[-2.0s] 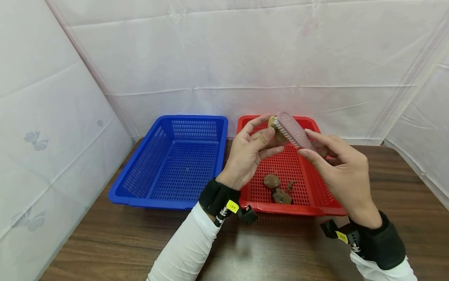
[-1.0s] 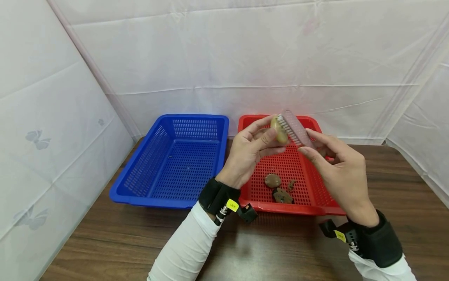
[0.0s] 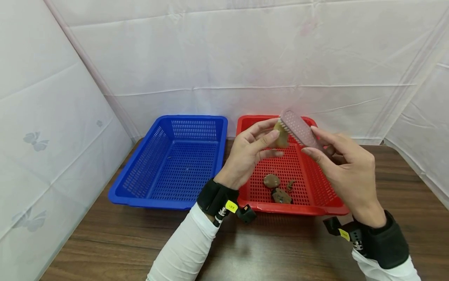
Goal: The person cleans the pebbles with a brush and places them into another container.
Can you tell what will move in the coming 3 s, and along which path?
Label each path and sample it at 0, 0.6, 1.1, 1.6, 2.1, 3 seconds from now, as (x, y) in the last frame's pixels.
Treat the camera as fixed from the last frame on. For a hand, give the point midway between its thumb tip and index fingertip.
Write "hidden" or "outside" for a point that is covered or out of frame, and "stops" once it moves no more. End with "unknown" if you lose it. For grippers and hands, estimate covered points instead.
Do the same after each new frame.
oval tan pebble: (281, 134) (280, 131) (282, 134) (278, 127) (271, 126) hidden

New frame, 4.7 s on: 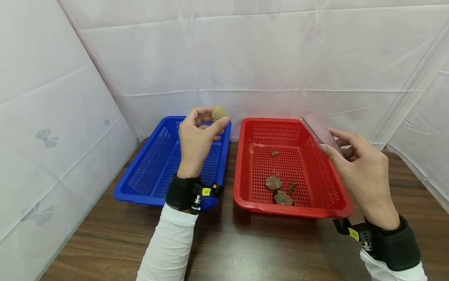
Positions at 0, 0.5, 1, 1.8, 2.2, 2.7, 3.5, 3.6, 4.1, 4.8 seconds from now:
pink scrubbing brush: (321, 133) (341, 132) (354, 132) (354, 144) (347, 152) (342, 157) (339, 158) (339, 158) (338, 161) (338, 163)
oval tan pebble: (219, 115) (204, 122) (199, 129) (203, 140) (205, 144) (206, 149) (213, 155) (214, 155) hidden hidden
left hand: (216, 114) (200, 122) (194, 129) (197, 141) (199, 144) (202, 152) (203, 157) (204, 156) (206, 159) (202, 166)
right hand: (323, 141) (341, 138) (356, 139) (354, 151) (349, 158) (343, 164) (340, 166) stops

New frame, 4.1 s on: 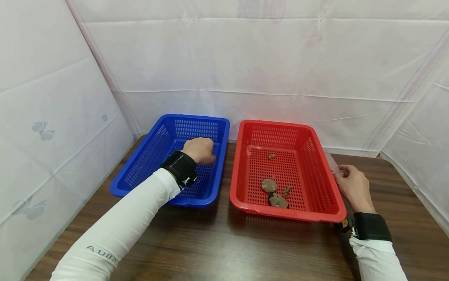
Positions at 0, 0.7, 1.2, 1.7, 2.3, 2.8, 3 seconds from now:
left hand: (203, 159) (199, 165) (198, 169) (196, 169) (203, 151) (219, 140) unknown

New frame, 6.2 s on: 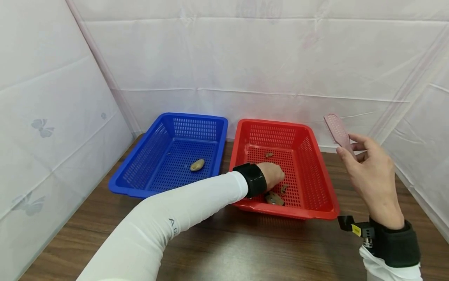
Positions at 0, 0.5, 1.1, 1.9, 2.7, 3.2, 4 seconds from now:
pink scrubbing brush: (340, 134) (337, 134) (334, 134) (333, 134) (327, 134) (320, 134) (306, 139)
round muddy brown pebble: hidden hidden (283, 167) (288, 161) (288, 146) (283, 143) (280, 142)
left hand: (264, 188) (262, 188) (275, 174) (284, 166) (285, 148) (280, 144) (274, 138)
right hand: (341, 143) (339, 142) (336, 143) (335, 142) (329, 143) (321, 144) (309, 146)

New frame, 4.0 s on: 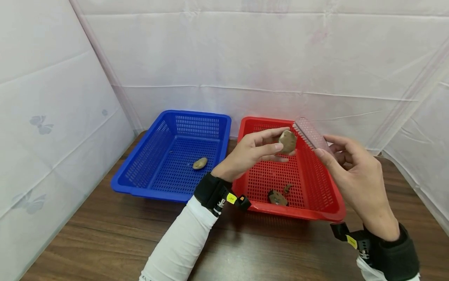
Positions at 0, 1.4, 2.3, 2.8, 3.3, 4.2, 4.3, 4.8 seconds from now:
pink scrubbing brush: (314, 138) (308, 142) (305, 142) (317, 135) (305, 139) (307, 138) (309, 137) (295, 142)
round muddy brown pebble: (287, 142) (286, 147) (285, 149) (283, 146) (285, 147) (283, 143) (283, 143) (279, 146)
right hand: (316, 146) (311, 152) (309, 152) (315, 146) (309, 149) (310, 147) (312, 147) (303, 152)

